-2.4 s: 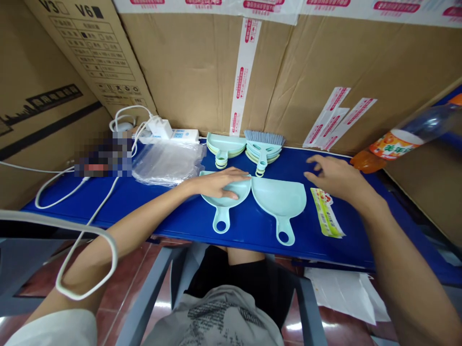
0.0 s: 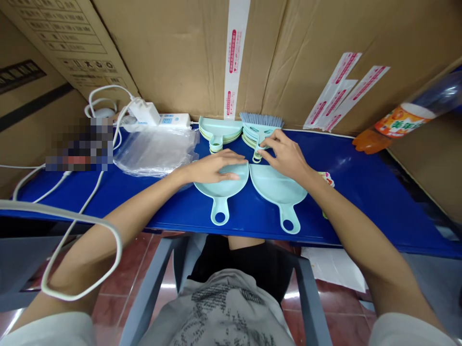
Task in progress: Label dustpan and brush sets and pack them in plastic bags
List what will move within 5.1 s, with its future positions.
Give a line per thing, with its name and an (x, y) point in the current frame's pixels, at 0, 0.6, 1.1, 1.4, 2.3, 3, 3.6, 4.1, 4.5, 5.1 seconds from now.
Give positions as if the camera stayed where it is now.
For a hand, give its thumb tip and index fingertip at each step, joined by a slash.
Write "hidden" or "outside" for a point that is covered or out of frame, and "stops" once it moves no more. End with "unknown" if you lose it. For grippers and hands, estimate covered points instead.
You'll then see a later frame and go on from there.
mint hand brush with blue-grey bristles: (261, 128) (266, 121) (267, 116) (241, 157) (221, 181) stops
mint hand brush with blue-grey bristles: hidden hidden hidden (263, 128) (263, 128) (263, 128) (260, 131) (278, 106) (293, 181) (281, 186)
left hand: (240, 179)/(251, 165) (228, 137)/(228, 147) (235, 180)/(248, 174) (198, 106)/(204, 111) (207, 118)/(212, 124) (211, 123)/(215, 127) (215, 126)/(217, 131) (214, 127)/(218, 131) (215, 132)/(220, 135) (216, 135)/(222, 136)
right hand: (260, 150)/(260, 148) (272, 138)/(268, 141) (275, 147)/(270, 150) (251, 210)/(244, 209) (221, 215)/(214, 199) (241, 212)/(216, 196) (263, 148)/(260, 150) (299, 134)/(290, 141) (326, 244)/(306, 230) (294, 232)/(287, 220)

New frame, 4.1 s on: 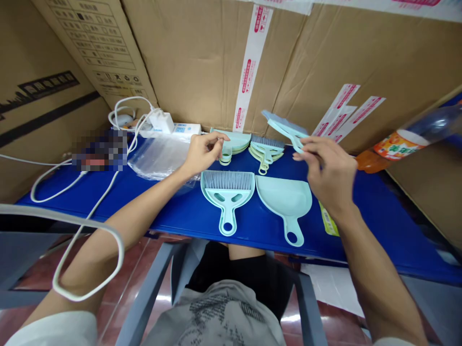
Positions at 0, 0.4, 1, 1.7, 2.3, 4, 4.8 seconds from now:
mint hand brush with blue-grey bristles: (287, 127) (298, 195) (285, 199) stops
stack of green hand brushes: (266, 151) (266, 151) (266, 151) (266, 151) (267, 149) (280, 147) (275, 149)
left hand: (227, 140)/(229, 144) (227, 144)/(231, 147) (227, 147)/(233, 148) (227, 147)/(232, 148) (227, 147)/(232, 150) (277, 141)/(277, 141) (279, 148)/(278, 144)
right hand: (305, 153)/(297, 158) (329, 258)/(310, 243) (297, 245)/(291, 232) (277, 168)/(276, 166) (263, 172)/(258, 172) (274, 160)/(269, 162) (267, 171)/(263, 168)

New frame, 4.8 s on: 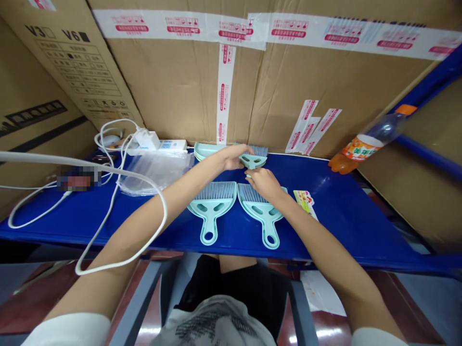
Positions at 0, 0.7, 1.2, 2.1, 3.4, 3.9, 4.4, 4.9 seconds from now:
mint green dustpan: (212, 203) (212, 203) (212, 203) (212, 203) (212, 203) (209, 204) (206, 196) (230, 151)
mint hand brush with blue-grey bristles: (213, 200) (213, 200) (213, 200) (213, 200) (213, 200) (209, 201) (206, 192) (232, 147)
stack of green hand brushes: (253, 158) (242, 159) stops
left hand: (255, 156)/(254, 153) (162, 153)/(154, 145) unknown
right hand: (248, 178)/(245, 176) (248, 179)/(243, 175) (248, 179)/(243, 171) (249, 180)/(245, 175) (247, 172)/(244, 172) (231, 217)/(208, 211) (227, 197)/(211, 195) (249, 171)/(246, 161)

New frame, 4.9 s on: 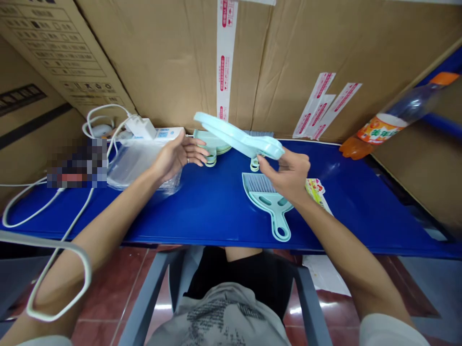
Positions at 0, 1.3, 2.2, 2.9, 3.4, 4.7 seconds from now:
mint green dustpan: (235, 137) (225, 143) (227, 142) (228, 145) (229, 146) (214, 161)
mint hand brush with blue-grey bristles: (237, 132) (224, 141) (226, 141) (228, 145) (228, 145) (213, 159)
left hand: (184, 125)/(205, 146) (213, 155)/(202, 142) (211, 158)/(203, 140) (212, 161)/(205, 141) (213, 161)/(206, 141) (200, 158)/(205, 150)
right hand: (258, 159)/(254, 147) (253, 154)/(249, 148) (252, 154)/(249, 148) (252, 154)/(252, 151) (251, 154)/(251, 153) (260, 144)/(248, 160)

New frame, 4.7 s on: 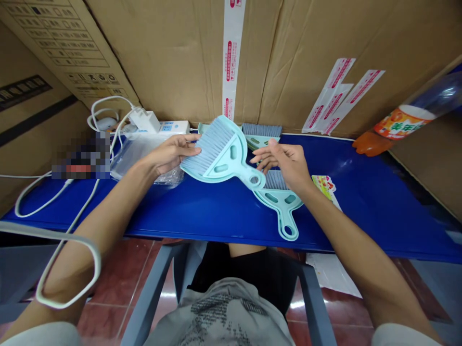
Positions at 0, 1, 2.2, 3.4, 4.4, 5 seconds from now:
mint green dustpan: (219, 156) (222, 195) (219, 187) stops
mint green dustpan: (278, 195) (278, 195) (278, 195) (280, 188) (230, 140) (237, 145)
mint hand brush with blue-grey bristles: (218, 154) (222, 192) (219, 185) stops
mint hand brush with blue-grey bristles: (277, 192) (277, 192) (277, 192) (282, 183) (229, 140) (237, 144)
left hand: (205, 152)/(210, 144) (217, 219)/(245, 186) (217, 223)/(248, 188) (223, 185)/(241, 183) (215, 149)/(216, 133) (219, 153)/(218, 136)
right hand: (269, 137)/(255, 155) (292, 123)/(275, 148) (283, 129)/(269, 155) (306, 221)/(297, 205) (264, 156)/(266, 134) (260, 154)/(261, 155)

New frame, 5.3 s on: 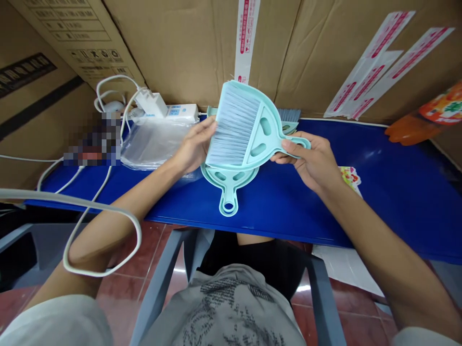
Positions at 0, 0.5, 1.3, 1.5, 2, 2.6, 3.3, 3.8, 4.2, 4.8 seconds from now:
mint green dustpan: (250, 129) (257, 167) (300, 180) (296, 182) stops
mint hand brush with blue-grey bristles: (249, 128) (256, 165) (301, 178) (297, 179) stops
yellow-green paper label: (350, 180) (350, 180) (350, 180) (350, 180) (350, 180) (350, 180) (349, 180) (315, 150) (301, 169) (304, 170)
left hand: (221, 120)/(232, 120) (236, 162)/(249, 139) (234, 191)/(253, 169) (231, 192)/(252, 169) (231, 192)/(252, 170) (231, 192)/(252, 170) (230, 197)/(252, 173) (238, 182)/(249, 168) (238, 155)/(239, 160) (237, 153)/(235, 161)
right hand: (279, 140)/(281, 144) (290, 132)/(279, 123) (330, 185)/(303, 160) (324, 183)/(300, 159) (289, 166)/(287, 157) (329, 149)/(335, 147) (346, 165)/(352, 164) (325, 150)/(320, 141) (305, 164)/(308, 162) (338, 177)/(347, 173)

